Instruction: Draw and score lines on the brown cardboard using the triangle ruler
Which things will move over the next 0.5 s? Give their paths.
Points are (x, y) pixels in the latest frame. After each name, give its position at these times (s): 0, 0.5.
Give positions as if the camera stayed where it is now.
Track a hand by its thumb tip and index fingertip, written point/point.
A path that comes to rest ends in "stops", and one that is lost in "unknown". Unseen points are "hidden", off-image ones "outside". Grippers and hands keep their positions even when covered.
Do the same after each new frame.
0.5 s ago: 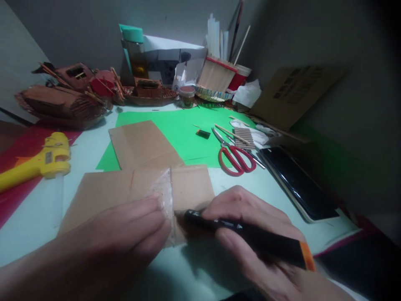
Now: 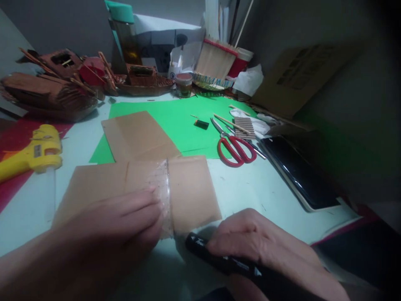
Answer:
black marker with orange end: (255, 228) (264, 232)
left hand: (144, 225)/(166, 228) (154, 224)/(160, 240)

